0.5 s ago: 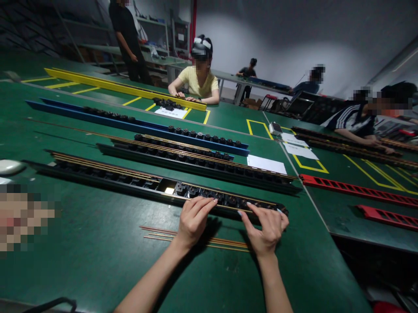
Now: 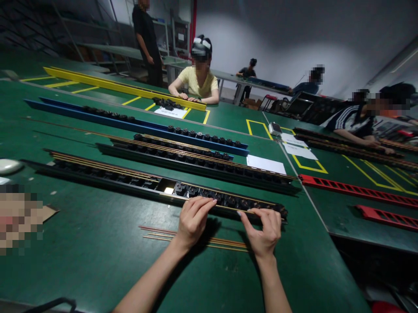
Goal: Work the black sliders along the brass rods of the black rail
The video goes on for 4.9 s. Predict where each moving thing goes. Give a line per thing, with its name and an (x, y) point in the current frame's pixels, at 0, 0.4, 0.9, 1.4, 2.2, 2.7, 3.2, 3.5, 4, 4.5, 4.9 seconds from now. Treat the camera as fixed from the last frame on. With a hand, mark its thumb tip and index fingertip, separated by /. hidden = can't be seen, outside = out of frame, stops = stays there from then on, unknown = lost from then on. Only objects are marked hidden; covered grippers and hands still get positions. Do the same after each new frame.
thin brass rod: (225, 207) (233, 203) (233, 203) (232, 203) (229, 199) (228, 198) stops
left hand: (207, 210)/(217, 201) (209, 212)/(220, 196) (210, 213)/(221, 196) (210, 211)/(220, 193) (207, 206)/(212, 187) stops
right hand: (242, 211)/(251, 212) (248, 209)/(254, 209) (248, 209)/(256, 208) (250, 208)/(256, 207) (255, 210)/(257, 206) (266, 207)/(272, 202) (264, 204)/(278, 201) (263, 204)/(280, 202) (281, 210)/(285, 203) (280, 207)/(284, 202) (280, 208)/(281, 202)

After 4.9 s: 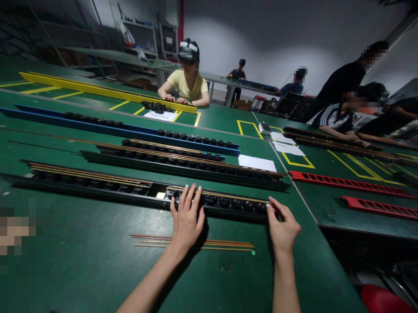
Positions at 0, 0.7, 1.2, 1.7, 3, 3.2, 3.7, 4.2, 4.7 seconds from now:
right hand: (270, 205)/(270, 198) (276, 207)/(276, 197) (278, 207)/(278, 200) (274, 206)/(274, 200) (272, 205)/(272, 200) (273, 205)/(272, 200) (272, 205)/(271, 201) (273, 206)/(271, 200) (265, 205)/(262, 195)

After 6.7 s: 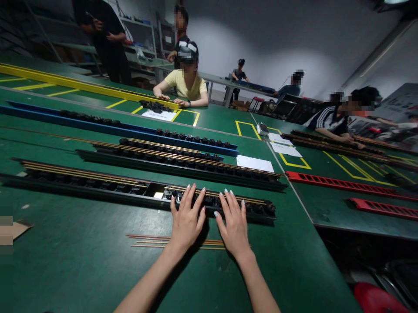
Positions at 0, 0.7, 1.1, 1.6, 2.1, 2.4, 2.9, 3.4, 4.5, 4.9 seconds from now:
left hand: (202, 208)/(206, 190) (210, 211)/(213, 193) stops
right hand: (219, 213)/(219, 195) (213, 216)/(216, 196) (213, 216)/(220, 195) (218, 213)/(226, 193) (224, 209)/(231, 191) (227, 208)/(237, 190) (230, 207)/(241, 190) (234, 206)/(244, 190) (245, 204)/(257, 192) (247, 204)/(260, 194)

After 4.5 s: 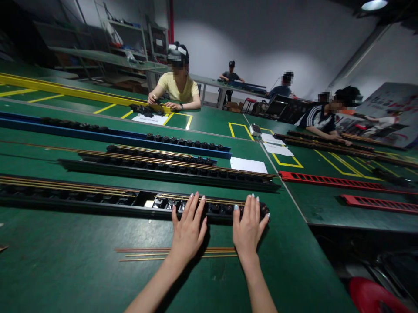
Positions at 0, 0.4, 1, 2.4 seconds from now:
right hand: (238, 208)/(250, 195) (240, 208)/(254, 196) (240, 208)/(251, 194) (219, 215)/(228, 195)

